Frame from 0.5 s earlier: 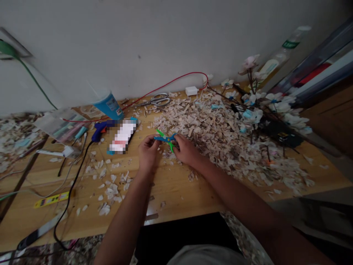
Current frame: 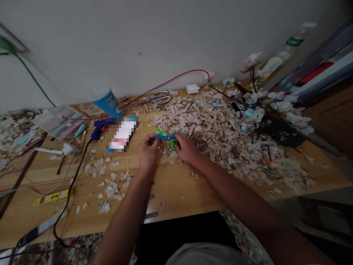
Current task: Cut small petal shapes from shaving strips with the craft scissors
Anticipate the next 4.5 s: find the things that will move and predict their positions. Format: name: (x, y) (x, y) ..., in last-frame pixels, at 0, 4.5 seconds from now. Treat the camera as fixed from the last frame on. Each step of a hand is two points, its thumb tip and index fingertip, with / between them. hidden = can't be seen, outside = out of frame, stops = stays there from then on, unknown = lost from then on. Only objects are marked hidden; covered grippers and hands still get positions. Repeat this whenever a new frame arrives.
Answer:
blue and green craft scissors: (168, 138) outside
left hand: (162, 137)/(159, 135) (142, 191)/(152, 222)
right hand: (176, 145)/(173, 143) outside/(215, 236)

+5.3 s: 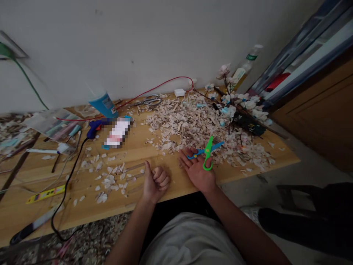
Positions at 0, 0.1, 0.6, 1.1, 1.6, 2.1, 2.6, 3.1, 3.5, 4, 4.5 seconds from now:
blue and green craft scissors: (207, 151) (206, 151) (206, 153) (175, 186) (182, 189) (196, 166) (190, 166) (180, 154) (172, 146) (178, 146) (176, 146)
small pale shaving strip: hidden hidden hidden hidden hidden hidden (188, 118) (168, 140) stops
left hand: (147, 160)/(153, 180) (148, 160)/(153, 180) (158, 174)/(157, 151) (179, 187)/(179, 170) (184, 196)/(187, 172) (192, 135)/(193, 133) (189, 120)/(189, 121) (167, 138)/(163, 137) (167, 142)/(164, 139) (168, 141)/(164, 140) (170, 143)/(166, 141)
right hand: (211, 157)/(192, 150) (210, 157)/(192, 151) (203, 160)/(193, 158) (176, 185)/(170, 185) (184, 189)/(182, 184) (194, 169)/(191, 164) (192, 172)/(189, 166) (181, 165)/(183, 154) (174, 156)/(174, 146) (182, 151)/(178, 147) (178, 154)/(179, 143)

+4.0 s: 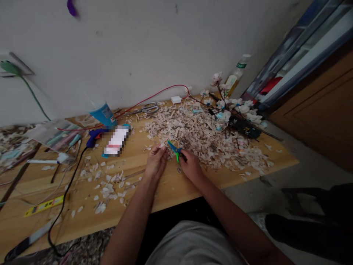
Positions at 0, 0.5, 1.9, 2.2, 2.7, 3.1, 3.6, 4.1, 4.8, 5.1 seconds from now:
blue and green craft scissors: (176, 152) (175, 152) (172, 154) (172, 154) (174, 154) (174, 153) (174, 155) (173, 155) (229, 197) (219, 207)
right hand: (180, 157)/(176, 153) (177, 160)/(177, 149) (176, 162)/(175, 155) (177, 162)/(176, 157) (178, 162)/(178, 155) (177, 162)/(177, 157) (175, 162)/(177, 159) (176, 163)/(177, 161) (212, 199)/(213, 185) (215, 210)/(210, 205)

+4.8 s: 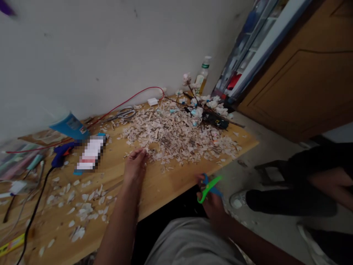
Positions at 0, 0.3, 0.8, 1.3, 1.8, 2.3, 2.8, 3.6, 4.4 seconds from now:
blue and green craft scissors: (210, 188) (204, 199) (248, 147) (190, 148) (280, 153) (202, 188) (202, 181) (181, 165) (201, 230)
left hand: (147, 151)/(144, 149) (147, 155)/(142, 153) (205, 253)/(218, 219) (197, 226)/(209, 219) (163, 164)/(159, 152) (165, 165)/(172, 159) (157, 173)/(157, 161) (156, 171)/(155, 158) (143, 132)/(142, 120)
right hand: (196, 193)/(195, 180) (201, 203)/(196, 200) (227, 148)/(233, 144) (196, 153)/(194, 147) (245, 148)/(258, 141) (209, 188)/(201, 176) (209, 180)/(202, 170) (188, 169)/(183, 161) (198, 228)/(188, 211)

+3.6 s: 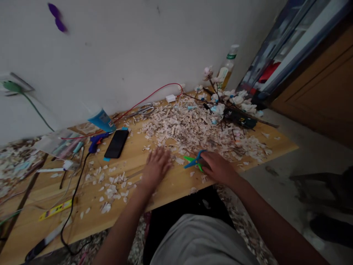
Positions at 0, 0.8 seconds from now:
blue and green craft scissors: (195, 161) (213, 228)
left hand: (171, 165)/(170, 152) (160, 127)/(159, 115)
right hand: (203, 166)/(198, 157) (210, 225)/(200, 207)

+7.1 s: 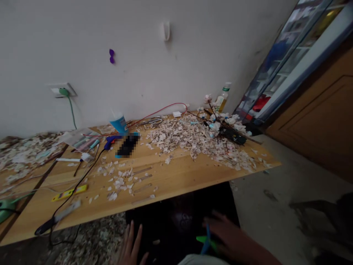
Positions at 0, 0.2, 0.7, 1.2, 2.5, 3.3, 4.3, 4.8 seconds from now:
blue and green craft scissors: (207, 241) (239, 194) (190, 231) (183, 120) (172, 141) stops
left hand: (139, 248)/(143, 226) (153, 253)/(169, 244) (160, 206)/(163, 196) (185, 207)/(189, 200) (161, 141)/(160, 142) (164, 144)/(164, 142) (163, 143)/(161, 144) (167, 147)/(163, 144)
right hand: (219, 239)/(208, 223) (238, 204)/(233, 193) (193, 231)/(183, 221) (184, 127)/(184, 121) (167, 143)/(170, 139) stops

